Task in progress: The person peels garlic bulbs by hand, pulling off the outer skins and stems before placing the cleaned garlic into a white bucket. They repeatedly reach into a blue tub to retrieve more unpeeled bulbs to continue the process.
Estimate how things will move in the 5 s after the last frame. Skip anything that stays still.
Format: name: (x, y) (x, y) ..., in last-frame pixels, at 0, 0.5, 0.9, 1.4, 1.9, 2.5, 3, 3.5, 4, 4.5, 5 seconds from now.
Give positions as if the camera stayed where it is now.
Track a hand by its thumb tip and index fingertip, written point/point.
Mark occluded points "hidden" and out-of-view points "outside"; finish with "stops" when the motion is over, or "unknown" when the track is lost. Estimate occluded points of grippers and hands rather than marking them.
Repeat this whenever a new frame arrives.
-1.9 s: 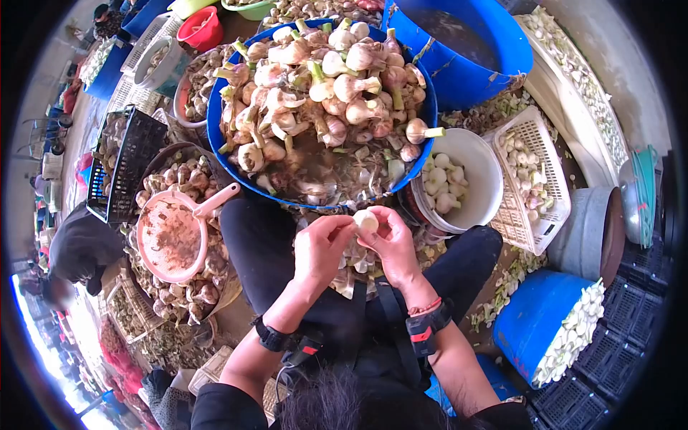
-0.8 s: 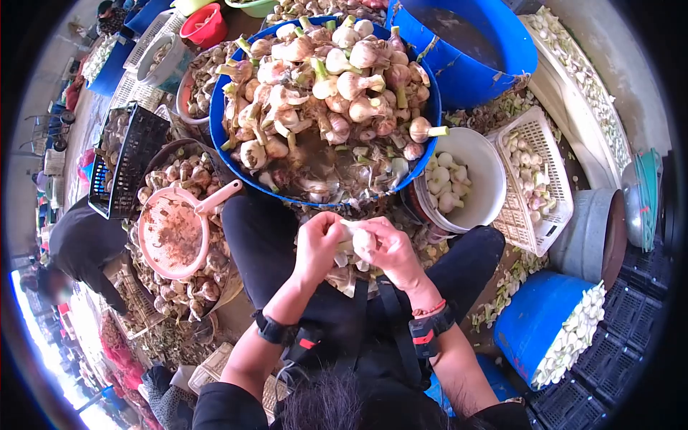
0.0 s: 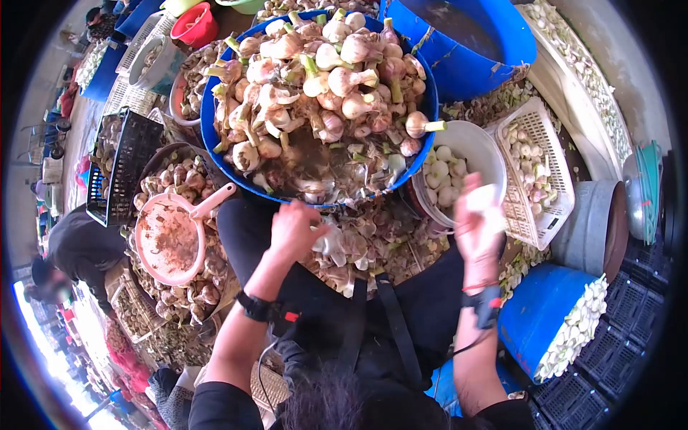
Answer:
garlic bulb with pale stem: hidden (341, 194) (358, 221) (380, 258) (381, 253) (364, 254) (369, 247) (385, 233) (463, 186) hidden hidden
purple-streaked garlic bulb: hidden hidden hidden hidden hidden hidden hidden hidden hidden (336, 186) (357, 215)
left hand: (323, 228)/(314, 220) (337, 201)/(342, 183) (341, 231)/(335, 223) (328, 224)/(331, 227) (350, 264)/(351, 240) (340, 247)/(347, 252) (362, 255)/(369, 257) (366, 250)/(357, 210) (338, 217)/(330, 198) (322, 166)/(338, 193) (333, 211)/(335, 206)
right hand: (499, 196)/(478, 176) (373, 204)/(366, 192) (350, 237)/(363, 208) (392, 269)/(390, 234) (400, 234)/(377, 231) (368, 268)/(365, 233) (366, 242)/(368, 217) (403, 217)/(379, 202) (477, 200)/(441, 195) (343, 207)/(353, 180) (355, 226)/(357, 199)

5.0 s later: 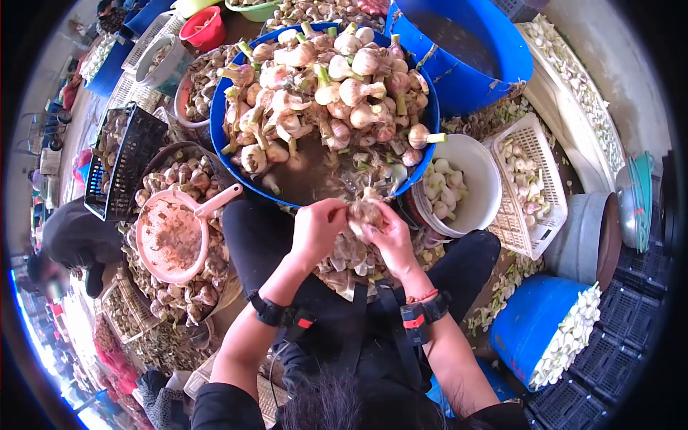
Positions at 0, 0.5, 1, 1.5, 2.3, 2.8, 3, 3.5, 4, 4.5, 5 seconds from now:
purple-streaked garlic bulb: (364, 216) (365, 230) (368, 230) (369, 238) (367, 247) (368, 250) (366, 247) (368, 237) (368, 249) (374, 246) (368, 237)
left hand: (342, 212)/(344, 208) (350, 218)/(352, 211) (354, 224)/(352, 220) (366, 228)/(361, 228) (355, 232)/(355, 220) (359, 238)/(358, 236) (358, 238)/(357, 239) (353, 227)/(356, 227) (342, 237)/(341, 234) (355, 230)/(343, 234) (355, 248)/(354, 237)
right hand: (364, 226)/(365, 201) (355, 240)/(372, 218) (356, 241)/(366, 216) (377, 227)/(372, 219) (376, 239)/(365, 224) (383, 218)/(366, 236) (384, 211)/(369, 236) (380, 226)/(363, 226) (362, 254)/(367, 226) (389, 229)/(369, 223) (352, 241)/(365, 219)

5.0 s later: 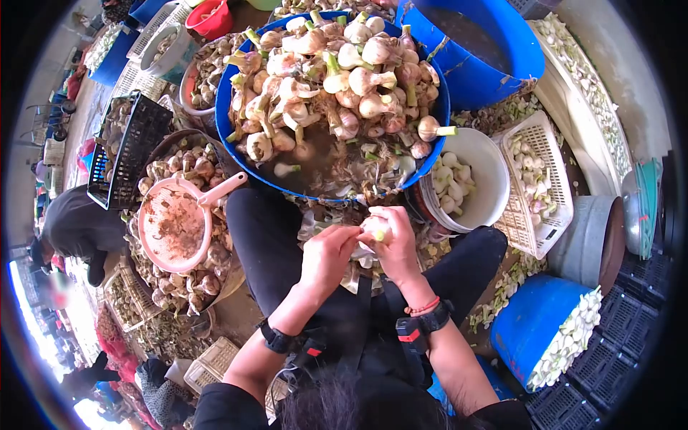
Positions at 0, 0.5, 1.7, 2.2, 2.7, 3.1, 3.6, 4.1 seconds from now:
purple-streaked garlic bulb: (375, 230) (389, 241) (402, 214) hidden hidden hidden hidden hidden
small garlic bulb with green stem: (284, 169) (284, 169) (284, 169) (332, 166) (367, 207) (381, 210) (417, 205) hidden
left hand: (361, 241)/(361, 229) (342, 228)/(345, 234) (386, 229)/(386, 226) (331, 171)/(332, 174) (347, 200)/(351, 197) (368, 223)/(376, 223) (335, 234)/(343, 235) (318, 146)/(296, 140)
right hand: (359, 233)/(373, 211) (400, 216)/(387, 212) (429, 198)/(406, 197) (362, 204)/(370, 182) (360, 215)/(368, 193) (384, 208)/(368, 193) (429, 191)/(397, 188) (480, 171)/(462, 166)

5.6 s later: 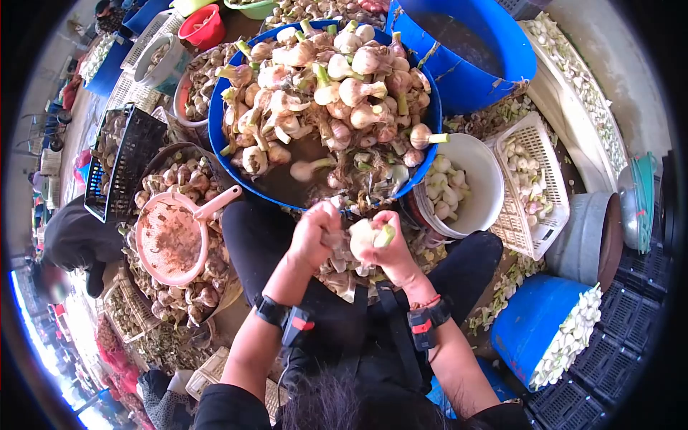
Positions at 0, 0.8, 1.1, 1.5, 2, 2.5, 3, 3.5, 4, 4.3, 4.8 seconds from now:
round white garlic bulb: (368, 239) (379, 247) (378, 245) (443, 202) hidden hidden hidden hidden hidden hidden hidden
long-stemmed garlic bulb: (304, 170) (304, 170) (304, 170) (304, 170) (337, 183) (358, 217) (376, 219) (435, 203) hidden hidden hidden
pinkish garlic bulb with green stem: hidden hidden hidden hidden hidden hidden hidden hidden hidden (371, 203) (365, 219)
left hand: (333, 220)/(330, 219) (336, 236)/(334, 224) (357, 237)/(357, 233) (352, 271)/(350, 273) (330, 176)/(340, 170) (338, 207)/(343, 203) (360, 234)/(369, 230) (320, 237)/(330, 238) (349, 176)/(338, 170) (359, 199)/(358, 197) (349, 207)/(354, 215)
right hand: (362, 249)/(374, 218) (380, 260)/(376, 226) (373, 250)/(369, 223) (459, 203)/(437, 192) (369, 197)/(375, 183) (348, 231)/(364, 196) (374, 222)/(369, 201) (452, 201)/(435, 192) (395, 198)/(393, 192) (356, 223)/(370, 188) (367, 225)/(372, 204)

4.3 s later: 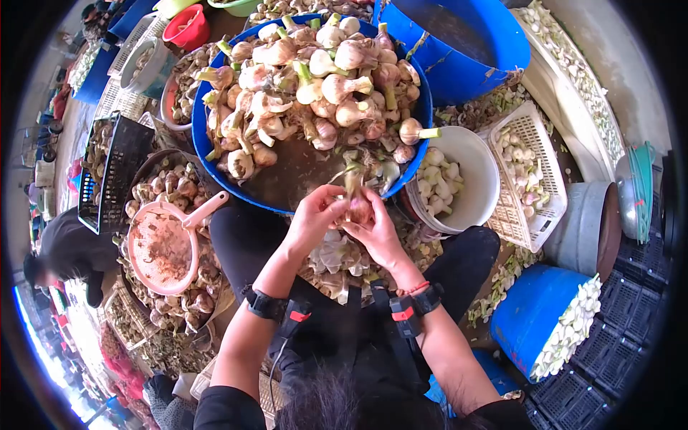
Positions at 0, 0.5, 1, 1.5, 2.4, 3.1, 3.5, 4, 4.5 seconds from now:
pinkish garlic bulb with green stem: (358, 207) (352, 224) (354, 226) (358, 252) (361, 239) (400, 208) (462, 182) stops
pinkish garlic bulb: hidden hidden hidden hidden (300, 176) (300, 176) (305, 171) (348, 228) (355, 240)
left hand: (346, 203)/(346, 200) (335, 211)/(342, 219) (341, 223)/(348, 216) (333, 215)/(341, 211) (338, 239)/(339, 235) (340, 272)/(342, 264) (307, 157)/(310, 166) (334, 217)/(337, 202) (349, 216)/(348, 213)
right hand: (343, 228)/(357, 190) (355, 231)/(360, 207) (376, 216)/(361, 215) (371, 262)/(361, 229) (362, 235)/(368, 222) (428, 199)/(407, 191) (399, 200)/(388, 198) (339, 243)/(346, 203) (363, 233)/(352, 218)

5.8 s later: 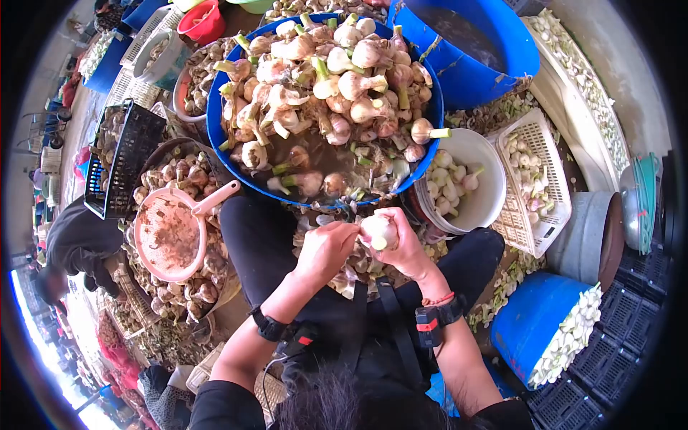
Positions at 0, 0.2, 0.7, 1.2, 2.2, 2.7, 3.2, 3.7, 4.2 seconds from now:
pinkish garlic bulb: (377, 231) (386, 227) (378, 227) (444, 205) hidden hidden hidden hidden hidden
large garlic bulb with thick stem: (334, 184) (334, 184) (334, 184) (334, 184) (372, 223) (385, 226) (372, 238) (414, 205) (472, 184)
left hand: (355, 237)/(356, 229) (358, 240)/(359, 237) (359, 238)/(358, 232) (341, 241)/(344, 234) (354, 211)/(351, 214) (373, 215)/(378, 209) (340, 210)/(333, 216) (354, 255)/(342, 250) (314, 199)/(323, 183)
right hand: (366, 253)/(376, 212) (380, 234)/(390, 203) (371, 232)/(380, 210) (463, 203)/(442, 190) (358, 235)/(377, 199) (410, 213)/(373, 218) (380, 249)/(375, 217) (437, 200)/(412, 192) (398, 211)/(389, 211)

